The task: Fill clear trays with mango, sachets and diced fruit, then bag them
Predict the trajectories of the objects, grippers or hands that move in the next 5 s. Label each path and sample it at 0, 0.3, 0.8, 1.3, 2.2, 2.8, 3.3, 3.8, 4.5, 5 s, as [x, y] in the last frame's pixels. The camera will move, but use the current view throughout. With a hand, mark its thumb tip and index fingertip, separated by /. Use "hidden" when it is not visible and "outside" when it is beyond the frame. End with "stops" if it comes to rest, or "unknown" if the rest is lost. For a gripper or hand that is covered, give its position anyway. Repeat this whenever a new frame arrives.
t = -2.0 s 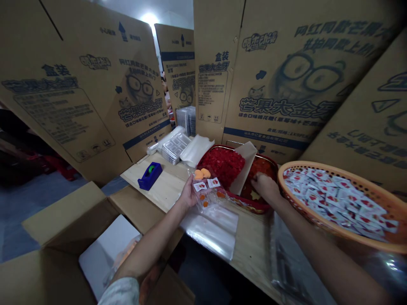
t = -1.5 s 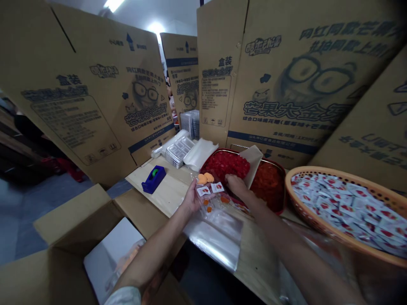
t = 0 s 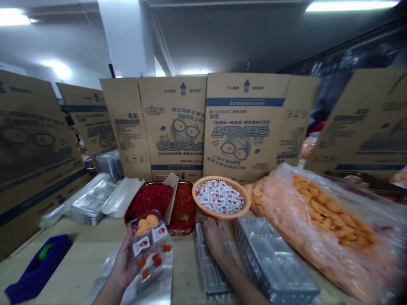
clear compartment tray: hidden [155, 248] [170, 249] [181, 268] [198, 249] [199, 243] [207, 210] [198, 195] [193, 203] [184, 214]
clear plastic tray lid: [214, 261] [216, 260] [209, 245] [185, 265] [198, 249] [199, 243] [207, 210] [198, 195] [193, 203] [184, 214]
clear plastic bag: [137, 284] [137, 284] [137, 284] [137, 284] [142, 279] [142, 280] [144, 255] [153, 278] outside outside
right hand: [205, 224]/[199, 223] [204, 222]/[201, 221] [183, 207]/[188, 217] [159, 218]/[164, 217] [201, 231]/[199, 226] [205, 229]/[202, 223] [217, 207]/[215, 197] [209, 192]/[207, 187] [204, 199]/[203, 193] [194, 205]/[192, 198]

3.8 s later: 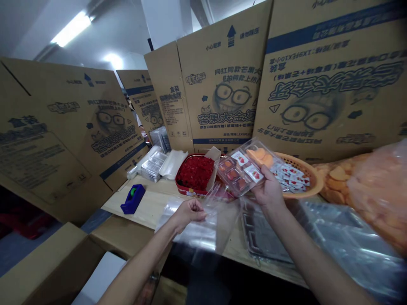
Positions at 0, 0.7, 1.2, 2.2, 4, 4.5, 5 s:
clear compartment tray: [245, 168] [239, 175] [229, 183] [221, 212] [103, 282] hidden hidden
clear plastic tray lid: [245, 168] [239, 175] [229, 183] [221, 212] [103, 282] hidden hidden
clear plastic bag: [203, 225] [200, 239] [204, 243] [214, 251] [110, 283] hidden hidden
left hand: [207, 214]/[199, 211] [202, 204]/[196, 206] [209, 205]/[212, 209] [208, 196]/[211, 197] [88, 281]/[87, 287] [93, 276]/[105, 289] [143, 219]/[143, 222]
right hand: [260, 165]/[257, 159] [253, 172]/[252, 166] [240, 176]/[238, 170] [233, 179]/[230, 173] unknown

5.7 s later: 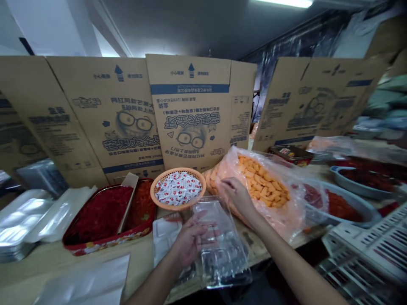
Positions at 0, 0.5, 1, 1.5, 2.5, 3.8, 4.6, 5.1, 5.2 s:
clear compartment tray: [218, 240] [214, 223] [216, 227] [216, 226] [221, 229] [222, 233] [202, 244] [152, 244] [143, 242]
orange mango piece: hidden hidden hidden hidden [213, 208] [211, 215] [193, 220] [142, 225] [132, 224]
orange mango piece: hidden hidden hidden hidden hidden hidden [207, 218] [155, 221] [146, 220]
left hand: [208, 227]/[206, 212] [208, 229]/[206, 219] [209, 228]/[207, 218] [209, 230]/[207, 220] [222, 224]/[216, 210] [215, 232]/[213, 224] [198, 237]/[199, 225] [144, 246]/[148, 231] [135, 246]/[140, 231]
right hand: [225, 184]/[221, 184] [275, 194]/[269, 195] [273, 193]/[268, 192] [272, 185]/[268, 189] [220, 206]/[219, 208] [264, 187]/[265, 192] [201, 211]/[199, 211] [180, 193]/[180, 195] [176, 192]/[176, 194]

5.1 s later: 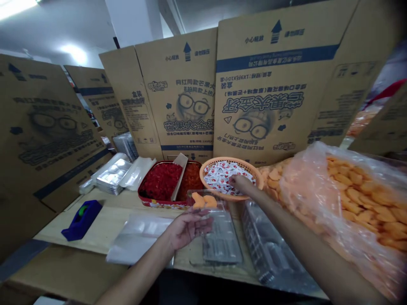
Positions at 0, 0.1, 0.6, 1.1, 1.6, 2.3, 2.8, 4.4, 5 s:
clear compartment tray: [207, 221] [198, 216] [185, 205] [182, 204] [179, 203] [169, 209] [164, 211] [150, 211] [152, 210]
orange mango piece: [198, 201] [189, 198] [177, 189] [174, 187] [168, 190] [160, 195] [156, 196] [138, 200] [138, 199]
orange mango piece: [210, 202] [201, 198] [185, 188] [181, 187] [177, 187] [169, 192] [164, 193] [146, 196] [146, 195]
white and red sachet: hidden hidden [220, 172] [178, 200] [171, 202] [162, 207] [158, 209] [142, 211] [143, 209]
white and red sachet: hidden hidden hidden hidden hidden [173, 201] [170, 206] [156, 202] [156, 200]
left hand: [200, 220]/[203, 209] [192, 216]/[196, 206] [180, 208]/[181, 194] [169, 189]/[182, 190] [164, 191]/[178, 192] [154, 195]/[168, 197] [150, 198]/[164, 200] [134, 202]/[146, 202] [135, 200]/[145, 200]
right hand: [231, 182]/[231, 184] [226, 181]/[225, 183] [216, 173]/[218, 176] [181, 186]/[181, 187] [214, 181]/[214, 181] [171, 197]/[174, 197] [167, 206]/[167, 204] unknown

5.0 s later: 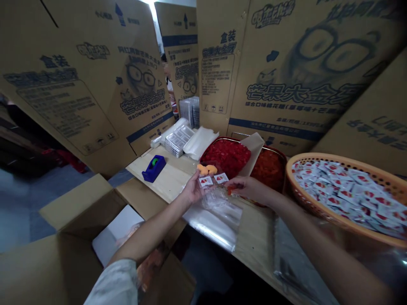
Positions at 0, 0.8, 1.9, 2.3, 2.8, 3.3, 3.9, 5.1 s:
clear compartment tray: [214, 186] [210, 185] [208, 185] [209, 185] [210, 185] [213, 187] [216, 188] [226, 199]
clear plastic tray lid: [302, 263] [302, 263] [302, 263] [302, 263] [302, 263] [302, 263] [302, 263] [305, 253]
orange mango piece: [202, 170] [199, 169] [197, 170] [198, 169] [198, 169] [201, 170] [204, 170] [215, 179]
orange mango piece: [211, 169] [208, 168] [205, 169] [207, 169] [207, 169] [210, 170] [214, 170] [226, 179]
white and red sachet: [205, 181] [203, 181] [200, 181] [200, 181] [201, 181] [204, 182] [207, 183] [217, 193]
white and red sachet: [221, 178] [217, 177] [215, 178] [216, 177] [217, 178] [220, 179] [223, 179] [236, 192]
orange diced fruit: [229, 191] [223, 190] [221, 191] [221, 190] [222, 190] [226, 192] [230, 194] [243, 209]
red diced fruit: hidden hidden hidden hidden [242, 165] hidden hidden [230, 208]
left hand: [199, 170]/[208, 174] [196, 169]/[208, 173] [193, 170]/[205, 174] [193, 170]/[205, 174] [194, 170]/[205, 174] [196, 171]/[207, 175] [200, 171]/[210, 175] [211, 179]/[222, 183]
right hand: [230, 192]/[227, 190] [225, 190]/[221, 192] [231, 179]/[228, 178] [228, 180]/[226, 178] [242, 168]/[239, 167] unknown

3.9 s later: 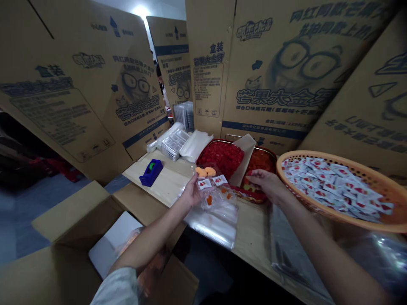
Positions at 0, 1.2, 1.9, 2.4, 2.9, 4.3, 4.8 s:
clear compartment tray: [213, 188] [223, 198] [228, 203] [247, 222] [245, 220] [316, 219] [326, 193]
clear plastic tray lid: [296, 252] [298, 245] [306, 248] [249, 223] [246, 221] [317, 219] [328, 193]
clear plastic bag: [211, 220] [211, 220] [211, 220] [211, 220] [211, 220] [222, 221] [235, 211]
orange mango piece: [201, 172] [211, 180] [216, 183] [230, 189] [233, 190] [321, 193] [362, 179]
orange mango piece: [210, 171] [222, 179] [228, 183] [237, 187] [249, 193] [343, 208] [380, 196]
white and red sachet: [204, 184] [214, 193] [218, 197] [234, 211] [233, 209] [301, 203] [323, 176]
white and red sachet: [219, 180] [231, 191] [237, 197] [254, 213] [257, 213] [333, 229] [345, 205]
orange diced fruit: [226, 193] [239, 207] [243, 214] [265, 239] [266, 241] [322, 252] [313, 211]
red diced fruit: hidden [227, 207] [231, 214] [248, 234] [247, 234] [299, 232] [300, 197]
left hand: [197, 173]/[207, 176] [208, 180]/[219, 183] [212, 182]/[224, 188] [227, 194]/[239, 198] [233, 207]/[240, 201] [223, 185]/[219, 193] [233, 193]/[223, 192]
right hand: [246, 177]/[247, 177] [287, 205]/[282, 200] [294, 190]/[294, 204] [224, 174]/[229, 175] [258, 202]/[253, 198] [335, 223]/[336, 212] [357, 205]/[358, 190]

